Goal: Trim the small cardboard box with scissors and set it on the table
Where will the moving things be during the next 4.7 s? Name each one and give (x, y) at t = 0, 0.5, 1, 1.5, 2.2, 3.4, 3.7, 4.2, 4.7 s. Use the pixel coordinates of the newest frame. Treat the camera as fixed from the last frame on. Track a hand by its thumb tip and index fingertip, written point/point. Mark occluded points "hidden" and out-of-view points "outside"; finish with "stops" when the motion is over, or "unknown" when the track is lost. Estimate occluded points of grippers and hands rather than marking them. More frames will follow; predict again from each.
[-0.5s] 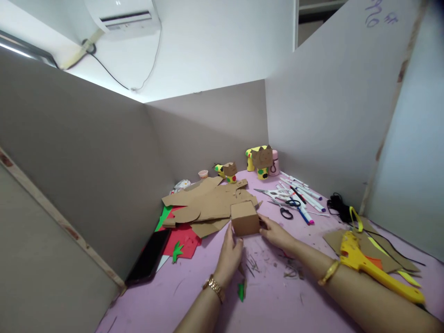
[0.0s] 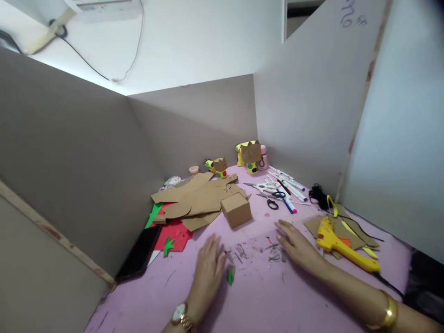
bunch of cardboard and green paper scraps: (240, 255) (259, 259) (250, 275) (253, 283) (255, 283) (254, 293) hidden hidden hidden
left hand: (226, 257)/(222, 243) (256, 274)/(245, 248) (243, 289)/(226, 261) (251, 284)/(240, 258) (278, 323)/(242, 259) (273, 311)/(257, 275) (261, 286)/(258, 282) outside unknown
right hand: (269, 242)/(266, 231) (268, 256)/(264, 244) (255, 262)/(250, 247) (253, 261)/(250, 249) (255, 252)/(252, 244) (263, 245)/(259, 244) (266, 246)/(262, 243) (265, 250)/(261, 247) (260, 254)/(257, 250)

